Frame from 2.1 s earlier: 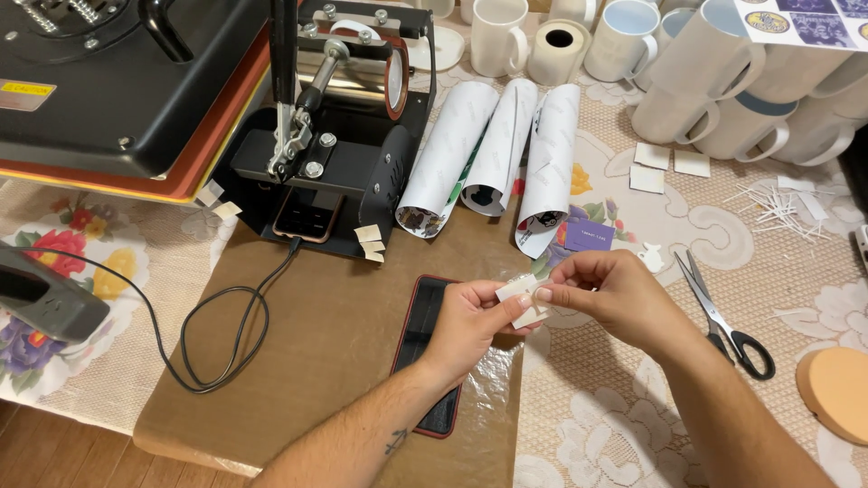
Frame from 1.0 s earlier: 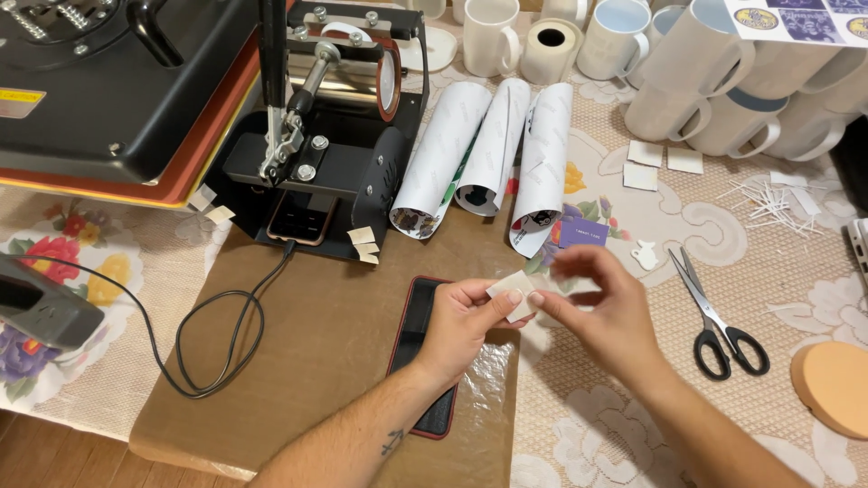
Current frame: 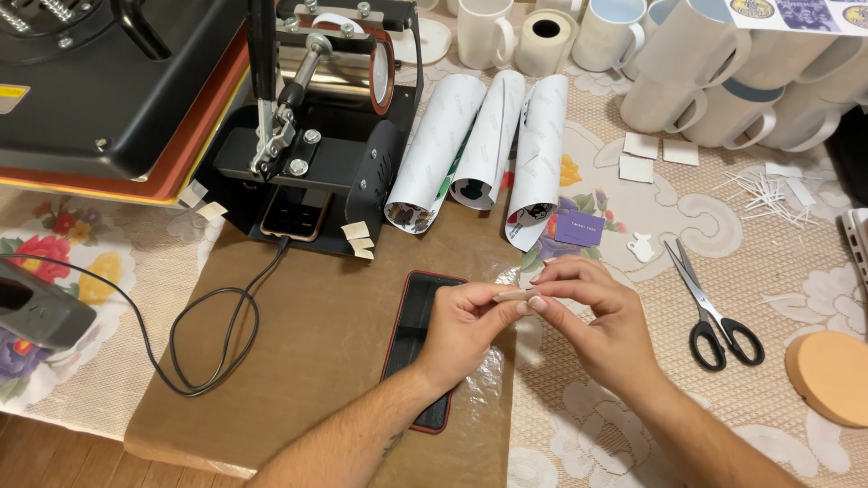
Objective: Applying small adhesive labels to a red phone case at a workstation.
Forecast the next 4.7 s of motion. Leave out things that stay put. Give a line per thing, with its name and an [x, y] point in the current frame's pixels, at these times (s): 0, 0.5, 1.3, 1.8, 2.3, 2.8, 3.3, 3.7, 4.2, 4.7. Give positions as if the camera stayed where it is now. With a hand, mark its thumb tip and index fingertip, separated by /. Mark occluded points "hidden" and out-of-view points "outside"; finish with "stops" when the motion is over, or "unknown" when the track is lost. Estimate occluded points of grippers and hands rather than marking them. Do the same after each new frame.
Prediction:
small white square card: [515, 296] [516, 294] [538, 319] [527, 294] [527, 314] [516, 298] [515, 293] [505, 283] stops
strip of beige tape: [355, 229] [355, 229] [355, 229] [355, 229] [355, 229] [355, 234] [521, 223] [518, 266] [510, 267] [517, 266]
left hand: [534, 304]/[531, 288] [536, 298]/[531, 284] [531, 332]/[531, 259] [523, 307]/[522, 287] [523, 323]/[515, 308] [510, 307]/[498, 288] [521, 300]/[511, 271] [520, 285]/[504, 259] [519, 288]/[503, 262] [520, 296]/[509, 271]
right hand: [532, 304]/[530, 294] [532, 307]/[534, 296] [551, 334]/[552, 324] [524, 311]/[517, 302] [392, 230]/[392, 220] [360, 232]/[362, 232] [524, 222]/[520, 221] [521, 268]/[523, 263] [510, 272]/[524, 264] [502, 287]/[516, 233]

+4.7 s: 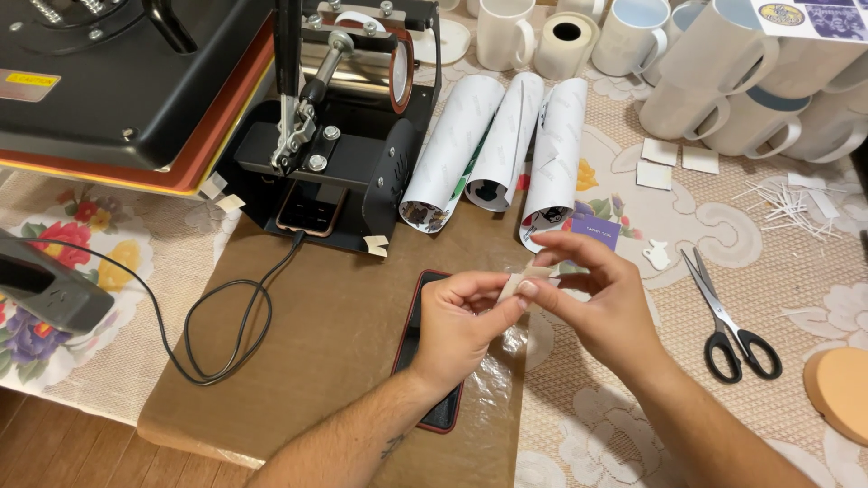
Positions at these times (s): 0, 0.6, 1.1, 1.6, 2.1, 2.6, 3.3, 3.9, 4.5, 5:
small white square card: [523, 286] [523, 287] [521, 289] [521, 292] [529, 297] [524, 289] [526, 288] [544, 314] [647, 379] [689, 357]
left hand: [534, 300]/[523, 274] [533, 292]/[519, 266] [532, 297]/[518, 271] [529, 304]/[512, 277] [537, 315]/[515, 271] [527, 297]/[505, 257] [529, 295]/[511, 256] [475, 331]/[464, 311] [626, 380]/[619, 375] [664, 344]/[645, 345]
right hand: [516, 290]/[532, 236] [547, 268]/[565, 260] [545, 275]/[551, 272] [532, 287]/[534, 278] [532, 302]/[526, 296] [550, 281]/[541, 265] [539, 299]/[541, 291] [560, 324]/[563, 322] [663, 388]/[677, 398] [759, 381]/[722, 372]

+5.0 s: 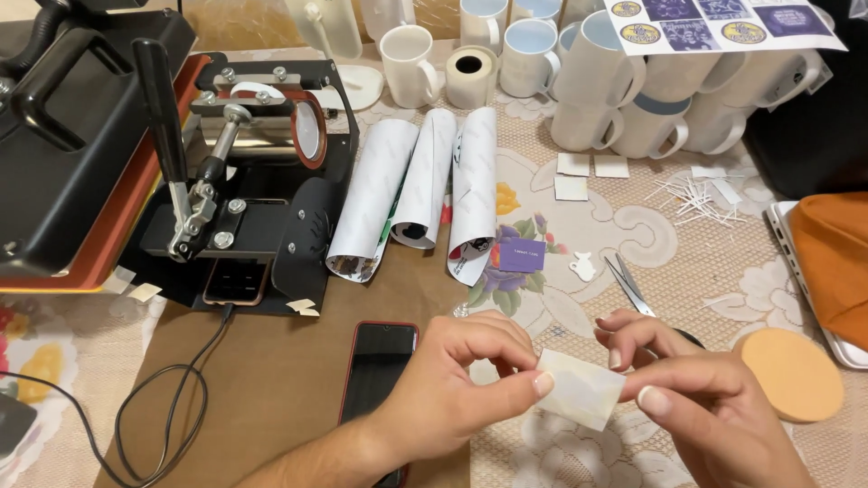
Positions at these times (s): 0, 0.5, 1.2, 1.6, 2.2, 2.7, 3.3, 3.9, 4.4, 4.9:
small white square card: [579, 389] [577, 400] [553, 395] [560, 388] [553, 357] [553, 357] [545, 365] [551, 367] [558, 356] [563, 365]
left hand: [551, 382]/[537, 384] [545, 397]/[537, 402] [545, 392]/[534, 395] [536, 383]/[536, 383] [527, 358]/[525, 350] [548, 381]/[534, 380] [543, 374]/[532, 376] [555, 384]/[546, 378] [551, 382]/[548, 370] [551, 384]/[542, 379]
right hand: [645, 402]/[614, 398] [611, 420]/[609, 416] [577, 401]/[589, 400] [580, 395]/[587, 389] [561, 383]/[566, 375] [579, 358]/[580, 351] [580, 374]/[574, 367] [567, 370]/[567, 363] [581, 350]/[583, 348] [589, 363]/[591, 358]

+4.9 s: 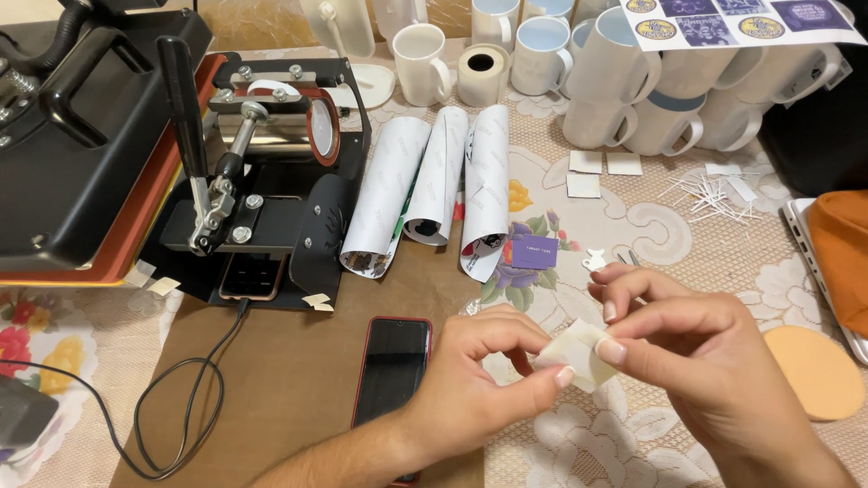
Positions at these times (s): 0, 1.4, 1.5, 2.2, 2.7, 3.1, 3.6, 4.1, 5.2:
small white square card: [579, 355] [583, 356] [584, 356] [572, 356] [577, 371] [562, 359] [569, 370] [609, 399] [436, 343]
left hand: [568, 374]/[558, 369] [567, 371]/[557, 372] [568, 370]/[557, 372] [573, 376]/[570, 374] [562, 376]/[557, 355] [552, 389]/[552, 368] [566, 400]/[565, 382] [586, 423]/[585, 412] [422, 389]/[368, 335]
right hand: [605, 354]/[608, 348] [610, 356]/[611, 351] [613, 356]/[614, 350] [600, 355]/[604, 352] [599, 369]/[594, 356] [605, 368]/[595, 353] [589, 369]/[593, 369] [626, 391]/[646, 404] [447, 335]/[451, 338]

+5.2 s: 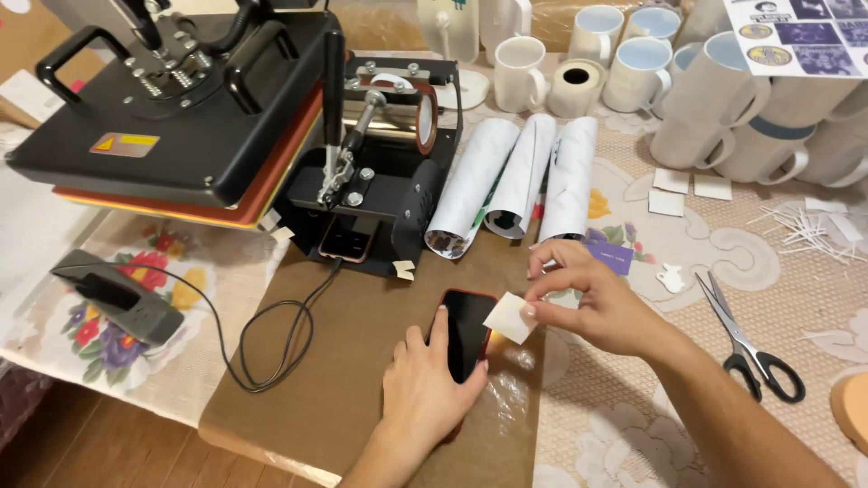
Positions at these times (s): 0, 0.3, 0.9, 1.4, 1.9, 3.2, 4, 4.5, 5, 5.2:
small white square card: [511, 317] [495, 306] [558, 300] [563, 297] [547, 295] [549, 293] [543, 292] [532, 296] [558, 253] [555, 271]
smartphone in red case: [456, 352] [481, 354] [531, 356] [535, 356] [540, 359] [531, 349] [528, 361] [527, 349] [532, 356] [532, 357]
left hand: [484, 364]/[440, 308] [458, 335]/[505, 341] [492, 333]/[570, 340] [491, 336]/[573, 340] [496, 336]/[567, 346] [493, 330]/[567, 330] [493, 321]/[578, 344] [498, 319]/[567, 332] [497, 327]/[573, 343] [497, 326]/[573, 341]
right hand: [523, 311]/[524, 316] [500, 295]/[509, 302] [569, 289]/[577, 296] [576, 287]/[583, 296] [558, 290]/[564, 298] [558, 285]/[570, 290] [558, 265]/[562, 287] [538, 315]/[546, 267] [567, 262]/[547, 265] [573, 274]/[564, 280]

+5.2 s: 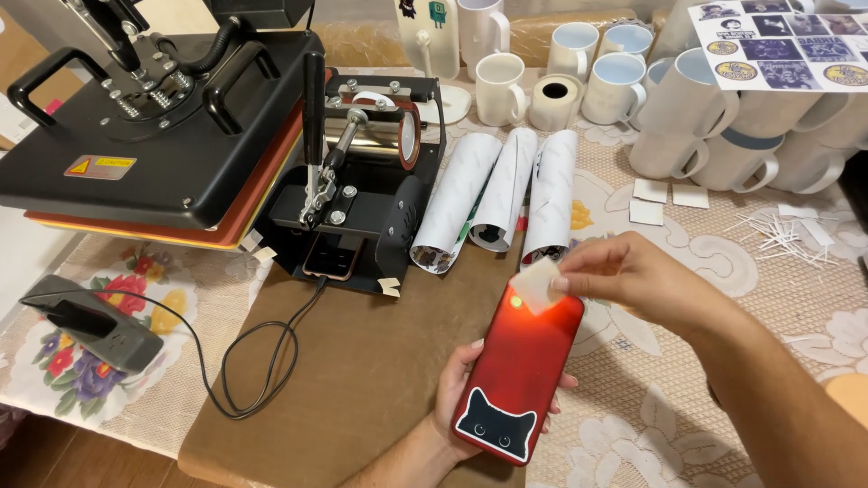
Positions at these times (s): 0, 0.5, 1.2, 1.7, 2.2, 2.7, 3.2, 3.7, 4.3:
small white square card: [538, 285] [539, 315] [534, 312] [523, 308] [517, 305] [526, 301] [581, 299] [696, 231] [694, 225]
smartphone in red case: [518, 373] [519, 373] [519, 374] [519, 376] [520, 379] [511, 367] [449, 363] [430, 366] [430, 366]
left hand: [484, 341]/[559, 354] [482, 344]/[561, 353] [483, 345]/[561, 354] [483, 346]/[560, 353] [484, 347]/[562, 362] [484, 339]/[544, 347] [463, 385]/[424, 320] [446, 388]/[403, 329] [450, 380]/[407, 327]
right hand: [556, 288]/[548, 293] [548, 304]/[554, 311] [543, 301]/[553, 311] [533, 299]/[542, 307] [527, 294]/[535, 304] [538, 292]/[538, 296] [598, 292]/[595, 299] [704, 219]/[705, 228] [699, 214]/[703, 221]

